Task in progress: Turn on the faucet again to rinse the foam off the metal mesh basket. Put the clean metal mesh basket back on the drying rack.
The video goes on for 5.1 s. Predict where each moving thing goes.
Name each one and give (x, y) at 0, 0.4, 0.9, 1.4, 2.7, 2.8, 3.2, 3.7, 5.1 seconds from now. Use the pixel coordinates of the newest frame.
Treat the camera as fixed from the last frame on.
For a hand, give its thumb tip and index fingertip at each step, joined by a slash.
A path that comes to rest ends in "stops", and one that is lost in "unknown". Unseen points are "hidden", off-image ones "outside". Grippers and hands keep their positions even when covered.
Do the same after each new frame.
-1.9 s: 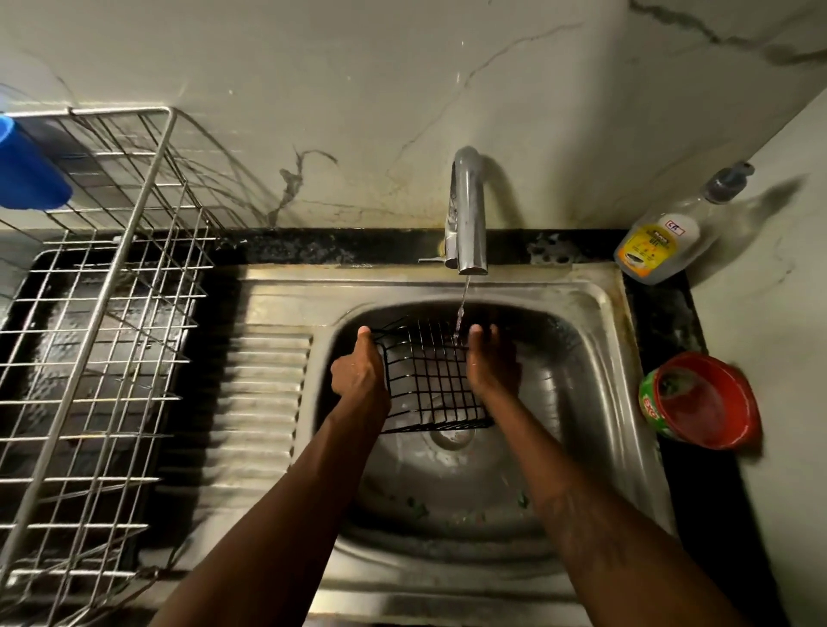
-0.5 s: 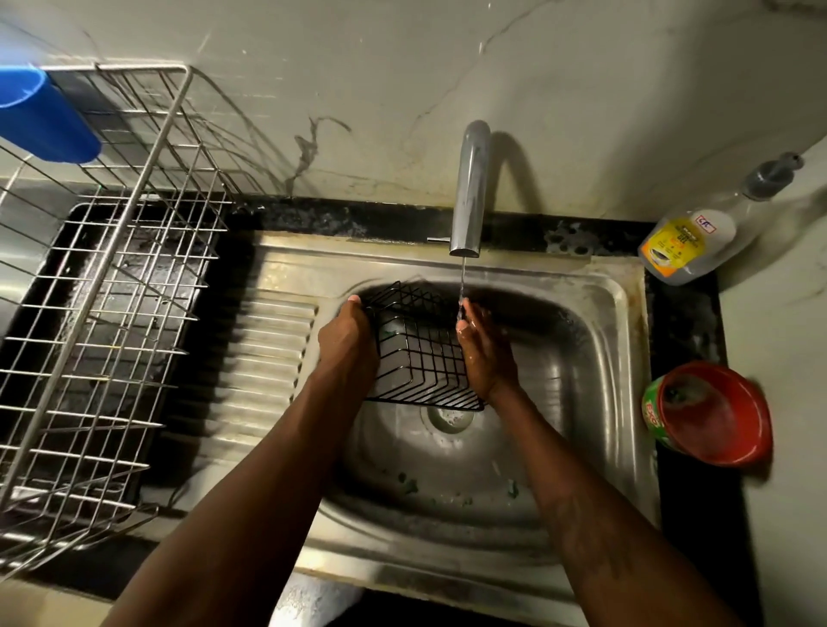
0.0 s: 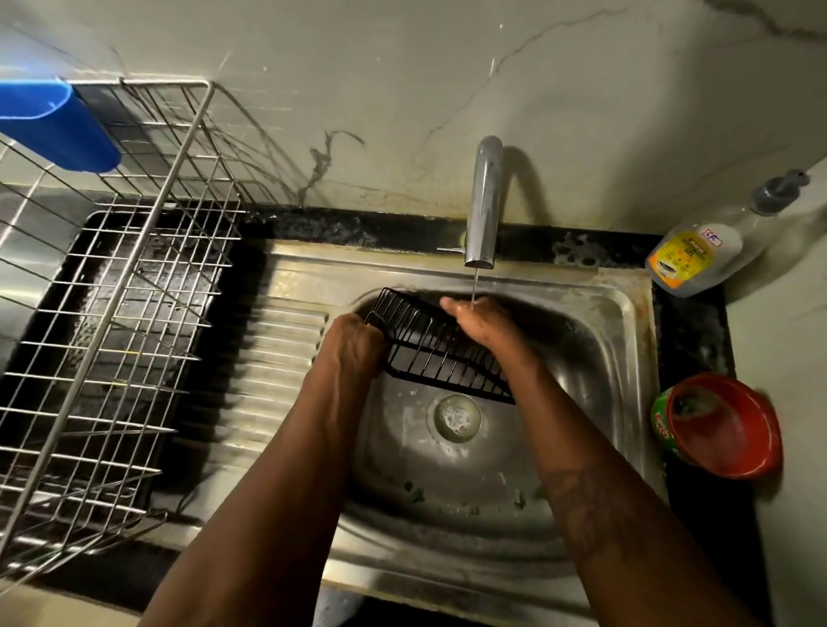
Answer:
black wire mesh basket: (439, 346) (441, 350) (443, 356) (434, 361) (439, 352) (439, 352) (462, 355) (492, 360) (436, 352)

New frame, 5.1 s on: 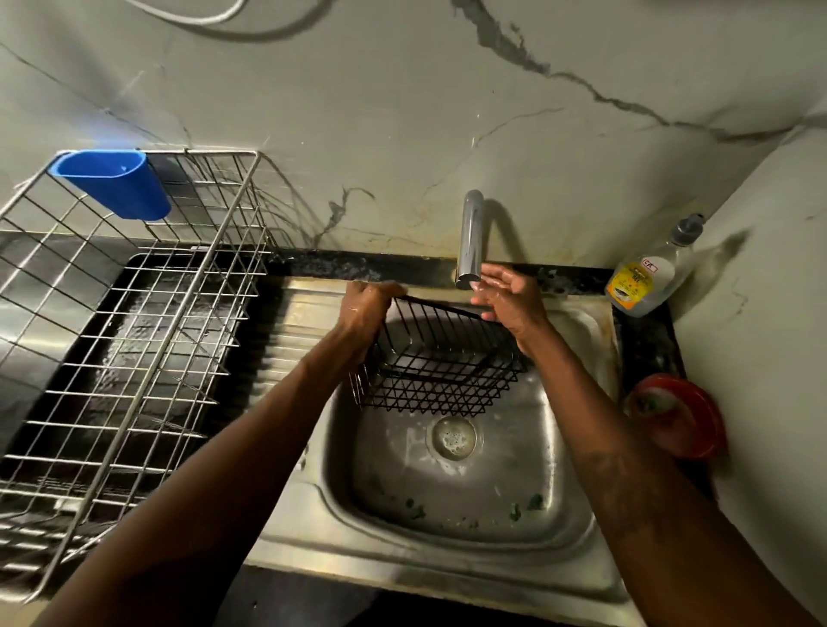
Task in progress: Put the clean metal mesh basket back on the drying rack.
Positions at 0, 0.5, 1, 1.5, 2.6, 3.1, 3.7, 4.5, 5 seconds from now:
black wire mesh basket: (437, 358) (440, 375) (477, 370) (471, 393) (441, 458) (436, 392) (372, 370) (6, 290) (76, 354)
left hand: (403, 290)/(397, 299) (370, 306)/(364, 316) (398, 323)/(398, 311) (404, 344)/(401, 334) (405, 424)/(395, 432) (350, 376)/(328, 338) (291, 355)/(266, 312) outside outside
right hand: (475, 283)/(476, 270) (528, 352)/(510, 352) (576, 353)/(577, 343) (555, 362)/(563, 373) (514, 412)/(524, 439) (531, 421)/(528, 418) (480, 359)/(473, 370) (60, 174)/(87, 201) (84, 252)/(103, 271)

